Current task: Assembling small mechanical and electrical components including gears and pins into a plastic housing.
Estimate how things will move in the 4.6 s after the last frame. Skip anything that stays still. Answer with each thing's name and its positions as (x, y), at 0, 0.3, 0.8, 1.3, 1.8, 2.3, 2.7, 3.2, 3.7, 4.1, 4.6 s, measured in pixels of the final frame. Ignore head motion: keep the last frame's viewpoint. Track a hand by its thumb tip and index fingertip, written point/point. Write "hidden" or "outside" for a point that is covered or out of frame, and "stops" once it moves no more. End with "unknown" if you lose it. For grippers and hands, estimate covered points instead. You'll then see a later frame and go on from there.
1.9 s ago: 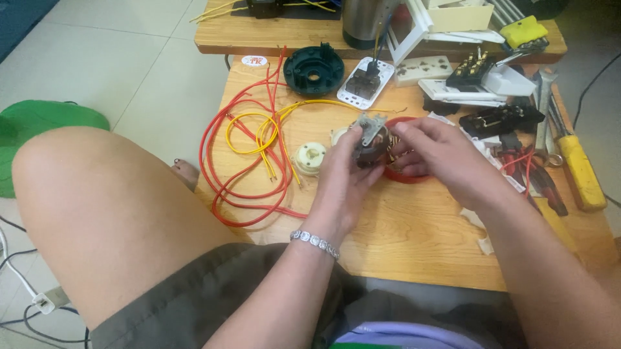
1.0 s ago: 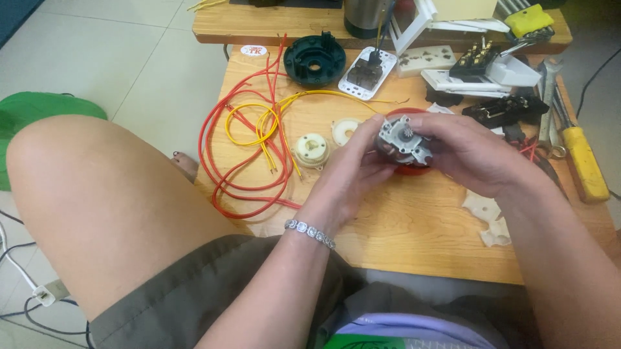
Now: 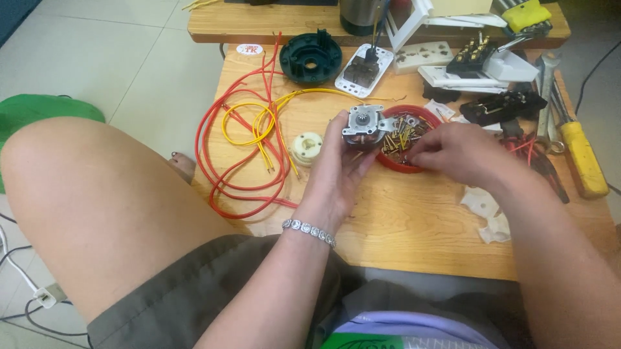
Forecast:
small metal electric motor: (367, 127) (367, 127) (367, 128) (368, 129) (371, 130) (370, 129) (369, 129) (375, 130) (378, 138) (397, 155) (401, 169)
left hand: (341, 114)/(366, 119) (345, 101)/(361, 126) (345, 102)/(360, 127) (344, 117)/(369, 123) (349, 119)/(366, 125) (348, 117)/(364, 122) (348, 115)/(366, 123) (355, 102)/(359, 128) (358, 109)/(360, 135) (381, 121)/(388, 154) (392, 131)/(380, 163)
right hand: (417, 162)/(414, 159) (414, 164)/(407, 159) (411, 164)/(410, 162) (420, 113)/(400, 109) (398, 118)/(394, 108) (396, 117)/(390, 112) (409, 113)/(406, 104) (390, 115)/(383, 126) (393, 120)/(388, 137) (420, 143)/(410, 161) (419, 158)/(409, 169)

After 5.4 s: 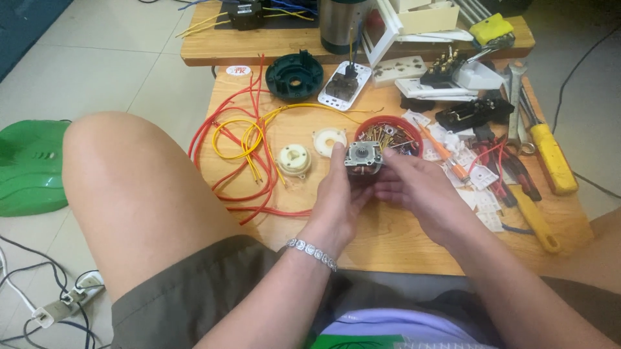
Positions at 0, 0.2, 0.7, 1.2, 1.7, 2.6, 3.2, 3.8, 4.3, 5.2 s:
small metal electric motor: (363, 159) (366, 160) (371, 167) (359, 157) (357, 152) (352, 141) (348, 152) (338, 154) (340, 155) (338, 150)
orange screwdriver: (442, 151) (442, 151) (442, 151) (442, 151) (442, 151) (428, 140) (431, 134) (376, 173) (367, 179) (360, 182)
left hand: (337, 129)/(353, 157) (337, 122)/(354, 152) (373, 136)/(362, 164) (357, 131)/(362, 148) (353, 124)/(357, 144) (352, 134)/(355, 129) (340, 133)/(331, 128) (317, 130)/(324, 124) (319, 125)/(324, 130) (313, 136)/(332, 122)
right hand: (386, 147)/(381, 163) (384, 153)/(377, 161) (387, 148)/(382, 158) (397, 139)/(388, 144) (385, 146)/(379, 144) (442, 152)/(446, 141) (446, 158)/(452, 147) (391, 196)/(373, 169) (383, 196)/(378, 189) (389, 189)/(372, 196)

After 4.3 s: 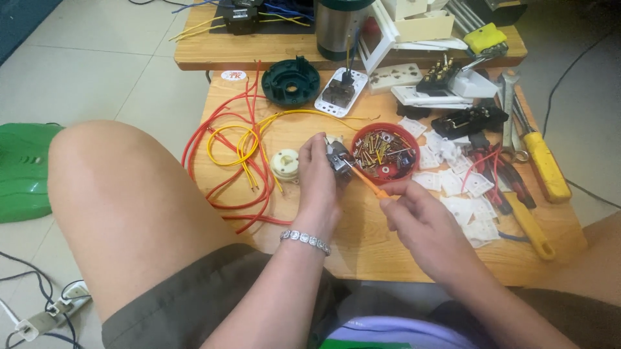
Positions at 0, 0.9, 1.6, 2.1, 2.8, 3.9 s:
left hand: (318, 130)/(322, 135) (312, 141)/(331, 128) (306, 119)/(329, 119) (295, 130)/(327, 132) (296, 124)/(330, 130) (318, 121)/(327, 123)
right hand: (383, 202)/(377, 194) (389, 195)/(371, 201) (383, 201)/(372, 201) (384, 199)/(360, 210) (372, 200)/(371, 201) (392, 186)/(377, 199)

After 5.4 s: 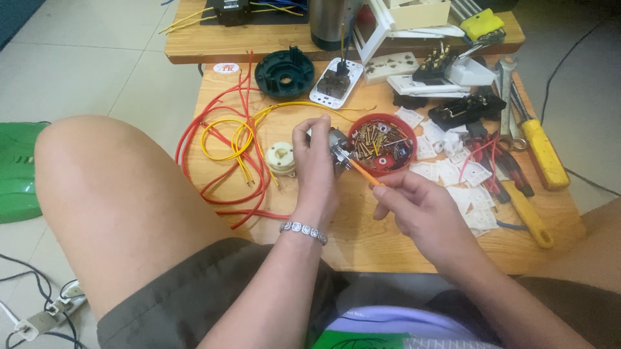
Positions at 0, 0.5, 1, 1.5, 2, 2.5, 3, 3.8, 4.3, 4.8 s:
small metal electric motor: (338, 148) (338, 147) (340, 148) (339, 148) (340, 149) (341, 148) (338, 150) (367, 147) (383, 144) (333, 144)
orange screwdriver: (367, 175) (363, 176) (374, 186) (372, 186) (365, 178) (366, 177) (379, 167) (402, 186) (432, 150) (375, 165)
left hand: (326, 114)/(319, 119) (324, 117)/(321, 120) (327, 118)/(324, 120) (323, 122)/(326, 120) (324, 122)/(325, 121) (324, 122)/(327, 121) (314, 121)/(323, 124) (334, 123)/(362, 123) (357, 128)/(377, 121) (308, 111)/(324, 117)
right hand: (378, 190)/(372, 185) (380, 183)/(366, 190) (390, 182)/(369, 197) (386, 183)/(365, 203) (384, 184)/(366, 201) (377, 192)/(365, 196) (384, 185)/(378, 194) (403, 153)/(373, 160) (403, 166)/(406, 142) (375, 178)/(369, 151)

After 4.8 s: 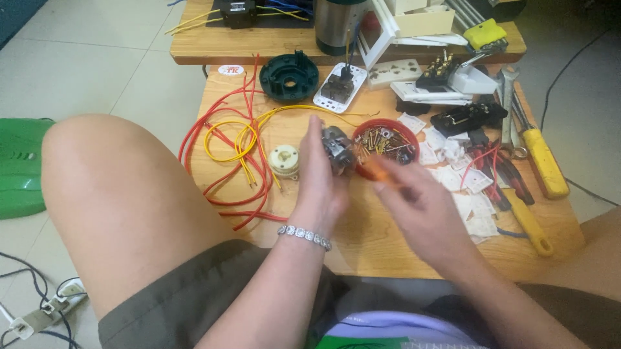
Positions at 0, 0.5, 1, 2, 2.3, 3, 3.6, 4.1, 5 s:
orange screwdriver: (378, 172) (364, 172) (364, 173) (362, 179) stops
left hand: (313, 116)/(328, 122) (316, 122)/(317, 123) (317, 126)/(315, 125) (306, 120)/(314, 125) (312, 119)/(317, 123) (338, 121)/(319, 119) (293, 113)/(318, 119) (295, 123)/(325, 120) (343, 125)/(324, 125)
right hand: (378, 184)/(372, 157) (382, 190)/(368, 170) (383, 190)/(370, 171) (384, 190)/(369, 188) (371, 198)/(377, 192) (374, 197)/(368, 204) (374, 193)/(368, 198) (375, 203)/(370, 192) (375, 195)/(367, 194)

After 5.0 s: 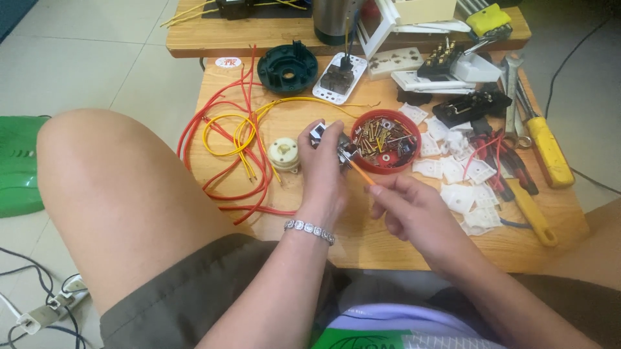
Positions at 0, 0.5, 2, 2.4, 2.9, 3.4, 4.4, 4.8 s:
orange screwdriver: (363, 174) (366, 174) (367, 178) (372, 183) (373, 178) (373, 189) (377, 189) (384, 205)
left hand: (341, 118)/(322, 119) (302, 114)/(324, 119) (298, 123)/(324, 119) (316, 126)/(329, 133) (346, 132)/(332, 121) (351, 138)/(336, 122) (348, 136)/(329, 125) (350, 135)/(331, 124)
right hand: (375, 189)/(367, 189) (376, 191)/(370, 183) (386, 185)/(364, 189) (378, 203)/(374, 189) (387, 200)/(377, 190) (381, 207)/(376, 197) (383, 210)/(379, 195) (391, 196)/(364, 201)

